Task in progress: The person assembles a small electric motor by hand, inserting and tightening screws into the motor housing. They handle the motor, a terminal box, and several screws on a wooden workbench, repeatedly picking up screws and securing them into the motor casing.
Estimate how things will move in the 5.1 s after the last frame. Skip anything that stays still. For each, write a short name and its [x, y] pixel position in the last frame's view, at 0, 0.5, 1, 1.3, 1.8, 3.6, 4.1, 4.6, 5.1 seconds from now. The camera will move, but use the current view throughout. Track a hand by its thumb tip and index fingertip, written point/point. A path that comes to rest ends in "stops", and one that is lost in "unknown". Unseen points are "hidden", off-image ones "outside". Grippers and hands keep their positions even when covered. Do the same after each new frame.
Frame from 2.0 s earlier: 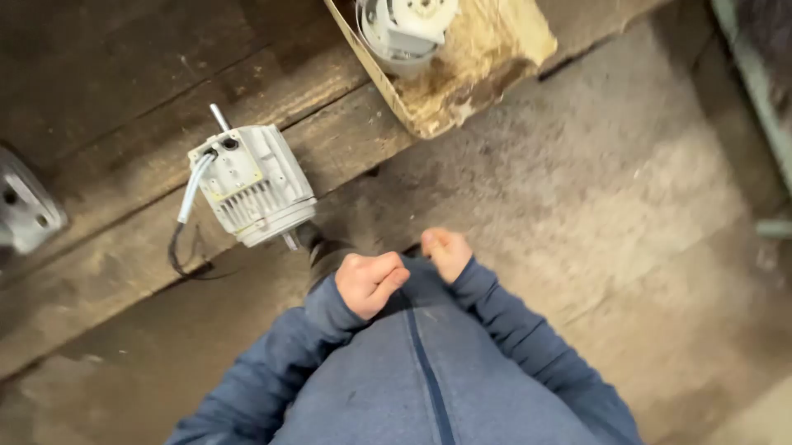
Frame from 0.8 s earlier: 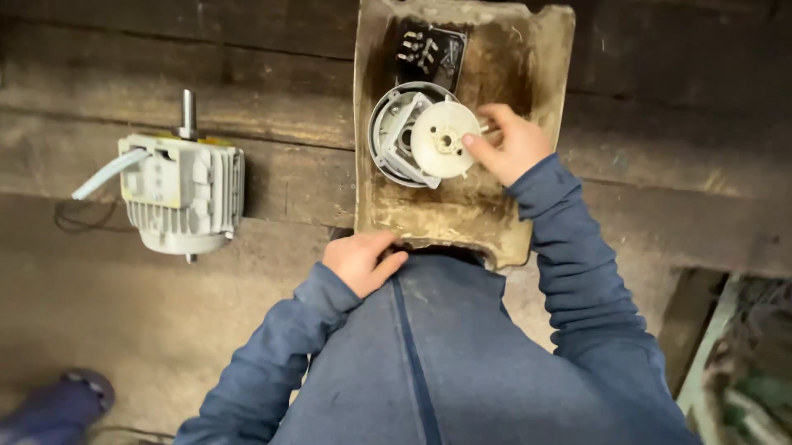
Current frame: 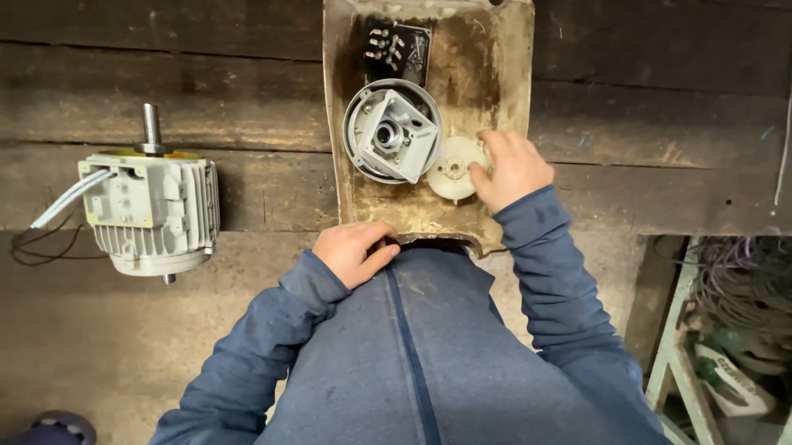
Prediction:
white plastic fan wheel: [455, 168] [457, 171] [459, 175] [459, 175] [474, 177] [583, 170] stops
grey square terminal box: [396, 135] [401, 128] [470, 153] [462, 179] [473, 200] [584, 172] stops
round grey fan cover with nested end shield: [391, 131] [391, 131] [391, 131] [390, 129] [382, 173] [432, 129] [520, 98] [602, 70] [602, 70]
left hand: [396, 251]/[393, 242] [382, 265]/[380, 253] [379, 188]/[373, 172] [397, 126]/[384, 77] [375, 155]/[356, 144] [437, 74]/[438, 76] unknown
right hand: [474, 165]/[482, 135] [409, 160]/[421, 150] [470, 187]/[481, 180] [470, 219]/[470, 206] [482, 202]/[484, 191] [591, 173]/[614, 155] [608, 239]/[622, 227] [627, 220]/[620, 216] [420, 112]/[430, 75]

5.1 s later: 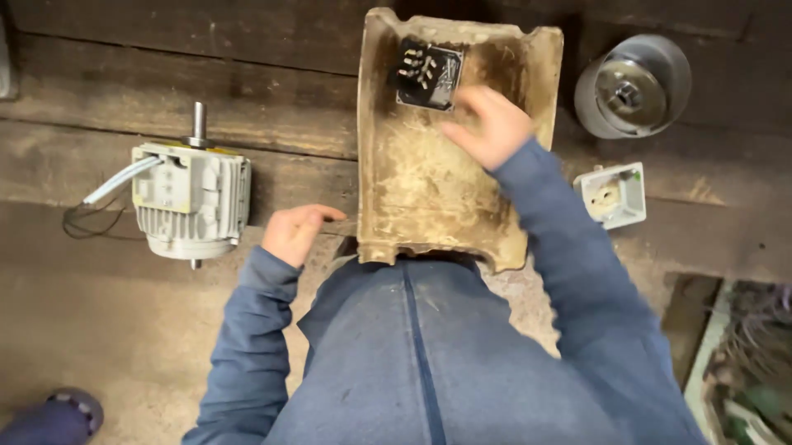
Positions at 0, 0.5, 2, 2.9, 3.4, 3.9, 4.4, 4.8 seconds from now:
black terminal block: [416, 68] [433, 84] [444, 190] stops
left hand: [320, 214]/[337, 220] [302, 247]/[312, 242] [348, 239]/[349, 224] [380, 233]/[376, 218] stops
right hand: [448, 129]/[460, 96] [427, 102]/[449, 58] [419, 128]/[427, 124] [404, 218]/[401, 232] [395, 223]/[395, 217] [400, 226]/[394, 213] [399, 227]/[393, 225] [403, 230]/[392, 225]

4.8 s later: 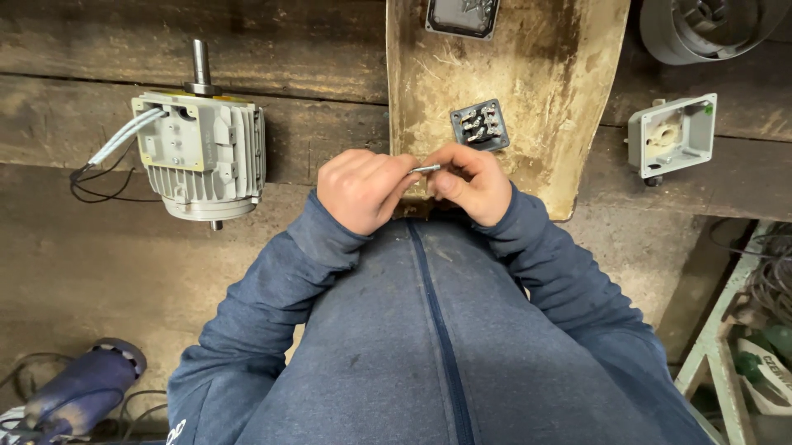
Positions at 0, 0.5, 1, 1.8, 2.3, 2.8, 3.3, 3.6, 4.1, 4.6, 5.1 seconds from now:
silver screw: [426, 169] [427, 175] [434, 184] [310, 297] [204, 336] [232, 240] [188, 225] [176, 230] [193, 230] [208, 233] [207, 230]
small metal nut: hidden hidden hidden hidden hidden [168, 235] [145, 244] [127, 234] [152, 200] hidden hidden
left hand: [417, 176]/[410, 163] [413, 180]/[411, 177] [421, 190]/[418, 186] [292, 310]/[301, 299] [201, 330]/[214, 323] [155, 239]/[172, 224] [132, 253]/[153, 254] [119, 233]/[141, 236] [143, 203]/[155, 193] [160, 200]/[171, 185] [162, 200]/[169, 179]
right hand: [441, 176]/[427, 171] [431, 178]/[430, 165] [437, 188]/[438, 176] [316, 295]/[312, 287] [210, 350]/[201, 343] [241, 256]/[240, 245] [186, 246]/[193, 238] [173, 249]/[181, 240] [196, 248]/[199, 237] [211, 251]/[215, 241] [209, 248]/[213, 238]

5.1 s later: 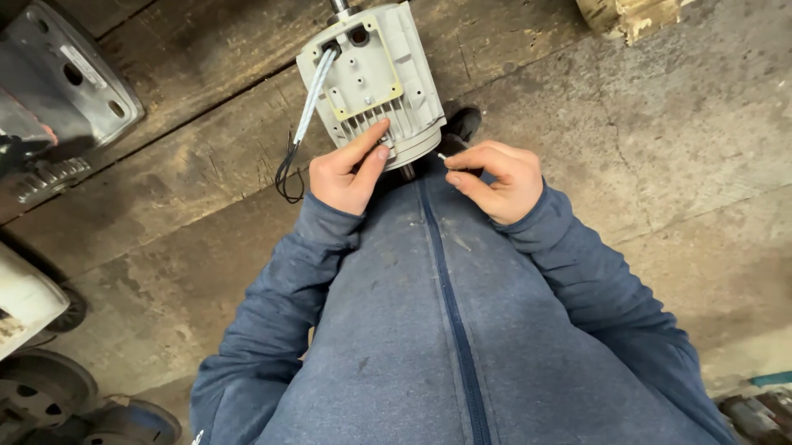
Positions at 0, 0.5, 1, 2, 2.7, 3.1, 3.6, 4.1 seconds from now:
left hand: [381, 152]/[379, 123] [381, 144]/[378, 133] [381, 142]/[379, 134] [386, 143]/[383, 133] [372, 140]/[373, 130] [377, 152]/[380, 135] [382, 165]/[386, 136] [363, 174]/[362, 143]
right hand: [452, 176]/[454, 162] [446, 176]/[446, 161] [451, 174]/[451, 159] [448, 169]/[448, 153] [449, 170]/[449, 157] [435, 179]/[437, 165] [433, 179]/[435, 166] [449, 177]/[450, 166]

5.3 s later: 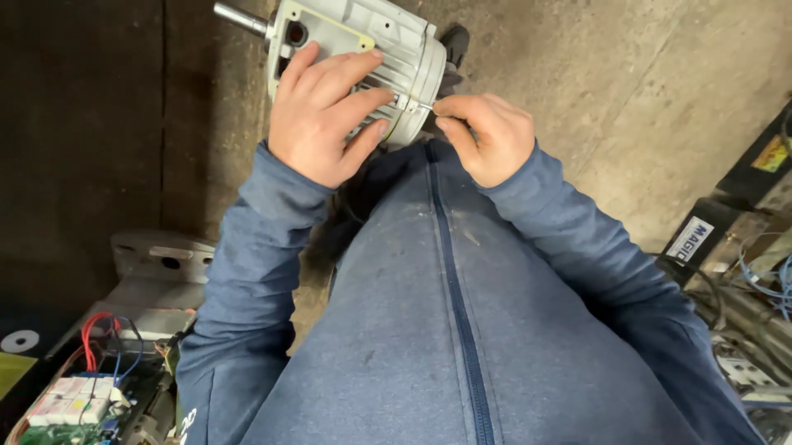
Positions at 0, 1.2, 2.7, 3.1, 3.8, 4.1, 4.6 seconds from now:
silver screw: [426, 106] [425, 108] [416, 113] [418, 109] [412, 109] stops
left hand: [381, 123]/[383, 93] [405, 119]/[404, 103] [393, 113]/[395, 94] [391, 112]/[395, 95] [393, 116]/[398, 92] stops
right hand: [442, 120]/[443, 107] [434, 119]/[432, 108] [418, 124]/[425, 104] [429, 119]/[436, 105] [413, 121]/[427, 105] stops

